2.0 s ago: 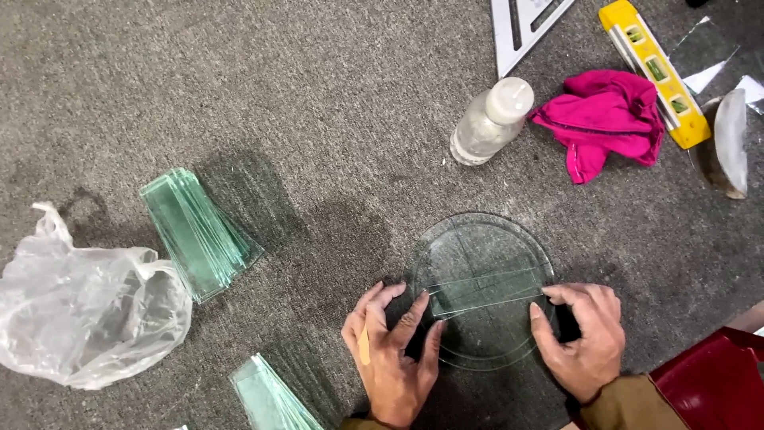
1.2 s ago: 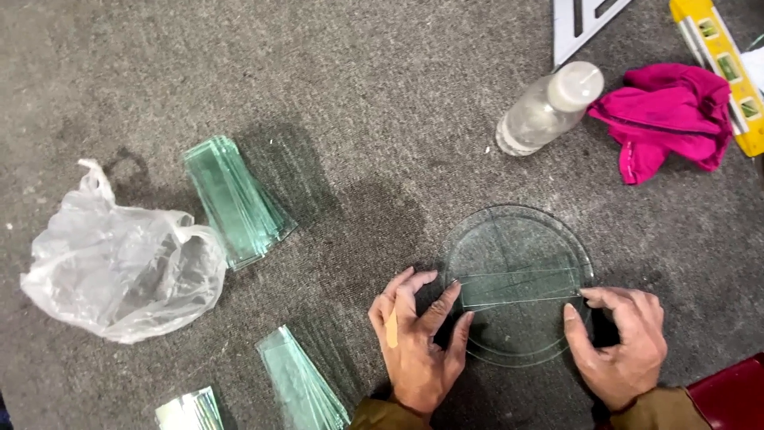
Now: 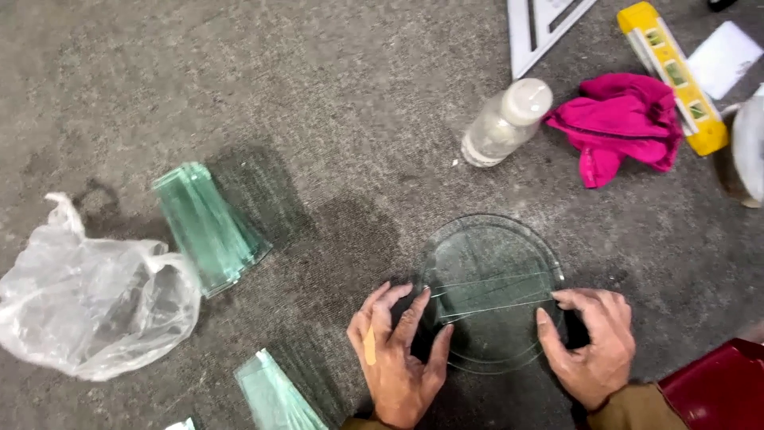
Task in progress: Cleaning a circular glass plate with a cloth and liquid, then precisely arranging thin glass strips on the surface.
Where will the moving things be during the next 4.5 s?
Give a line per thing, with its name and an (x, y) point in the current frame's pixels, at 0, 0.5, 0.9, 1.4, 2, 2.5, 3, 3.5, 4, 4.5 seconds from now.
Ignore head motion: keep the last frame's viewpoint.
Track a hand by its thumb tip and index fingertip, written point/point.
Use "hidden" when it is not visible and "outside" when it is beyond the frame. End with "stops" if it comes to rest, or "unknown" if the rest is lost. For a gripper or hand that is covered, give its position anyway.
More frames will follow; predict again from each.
left hand: (452, 324)/(427, 292) (451, 325)/(431, 292) (449, 322)/(432, 292) (448, 322)/(432, 296) (450, 332)/(419, 291) (467, 423)/(427, 371) (464, 427)/(423, 371) (464, 419)/(416, 362) (449, 381)/(401, 335) (467, 326)/(400, 281)
right hand: (541, 309)/(555, 298) (536, 311)/(553, 296) (537, 310)/(552, 297) (539, 310)/(553, 298) (550, 313)/(563, 291) (569, 367)/(590, 321) (575, 363)/(592, 327) (583, 306)/(600, 289) (573, 310)/(591, 292) (573, 316)/(591, 298)

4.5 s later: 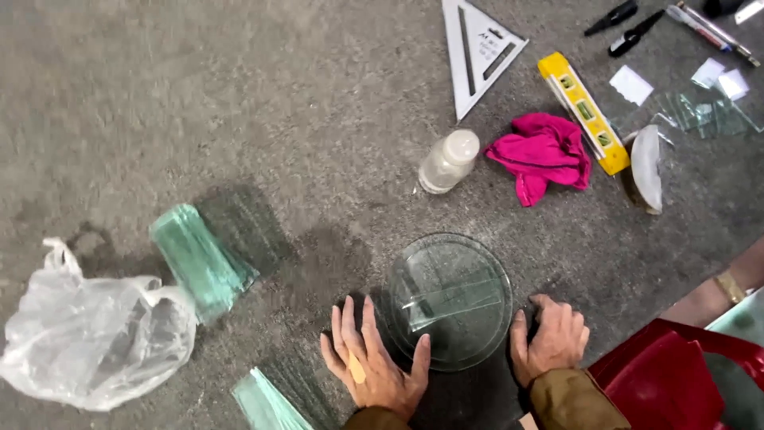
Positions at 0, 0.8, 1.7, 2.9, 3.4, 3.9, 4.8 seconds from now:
left hand: (425, 335)/(367, 301) (441, 396)/(380, 388) (435, 330)/(364, 351) (431, 332)/(361, 354) (436, 353)/(364, 363) (433, 339)/(358, 338) (432, 325)/(362, 323)
right hand: (518, 317)/(532, 301) (554, 326)/(548, 307) (589, 268)/(589, 258) (606, 265)/(608, 254) (597, 268)/(597, 256) (601, 263)/(603, 253) (599, 271)/(602, 260)

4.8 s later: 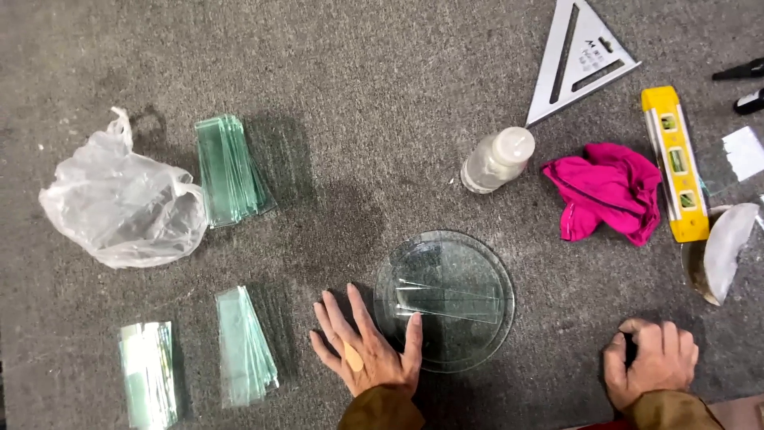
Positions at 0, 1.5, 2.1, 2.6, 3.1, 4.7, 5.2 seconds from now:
left hand: (416, 317)/(350, 288) (414, 318)/(344, 289) (418, 318)/(350, 288) (415, 321)/(341, 291) (415, 358)/(343, 321) (490, 382)/(400, 395) (476, 376)/(398, 384)

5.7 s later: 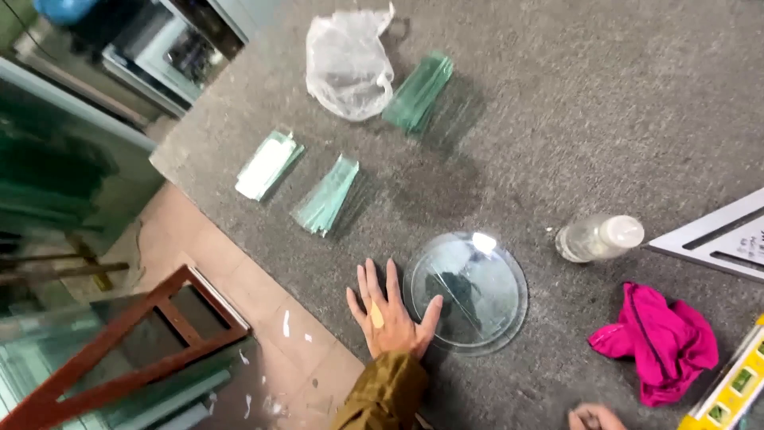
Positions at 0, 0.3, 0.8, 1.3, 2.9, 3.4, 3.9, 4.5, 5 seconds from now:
left hand: (439, 298)/(389, 260) (442, 299)/(391, 259) (444, 300)/(393, 261) (453, 296)/(399, 252) (456, 278)/(400, 245) (453, 274)/(397, 242) (445, 261)/(393, 237) (446, 263)/(424, 249) (452, 279)/(429, 255)
right hand: (572, 411)/(574, 417) (543, 375)/(544, 370) (515, 358)/(519, 350) (506, 345)/(508, 333) (503, 334)/(503, 332) (510, 334)/(510, 333) (507, 321)/(506, 318) (521, 316)/(520, 311) (510, 344)/(510, 340)

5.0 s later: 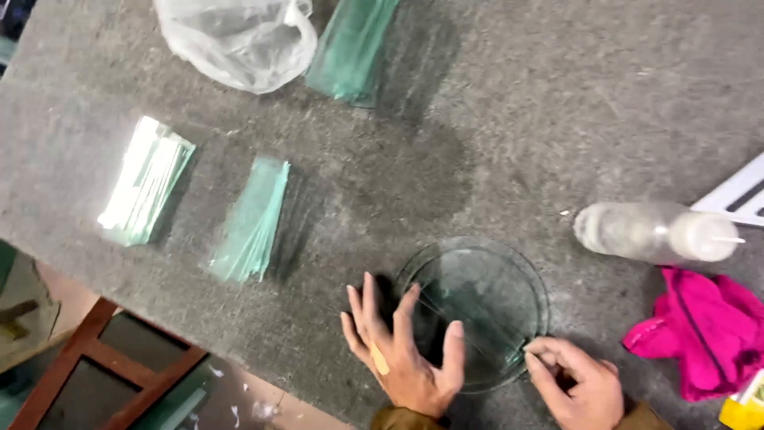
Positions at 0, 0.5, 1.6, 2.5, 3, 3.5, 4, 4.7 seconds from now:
left hand: (459, 322)/(418, 287) (457, 323)/(425, 292) (458, 323)/(420, 293) (458, 323)/(423, 293) (462, 328)/(415, 295) (419, 338)/(397, 276) (426, 322)/(410, 252) (426, 326)/(412, 254)
right hand: (530, 359)/(529, 353) (520, 361)/(522, 352) (524, 358)/(529, 346) (522, 357)/(527, 346) (526, 354)/(524, 348) (530, 389)/(546, 371) (519, 387)/(539, 375) (516, 386)/(542, 373)

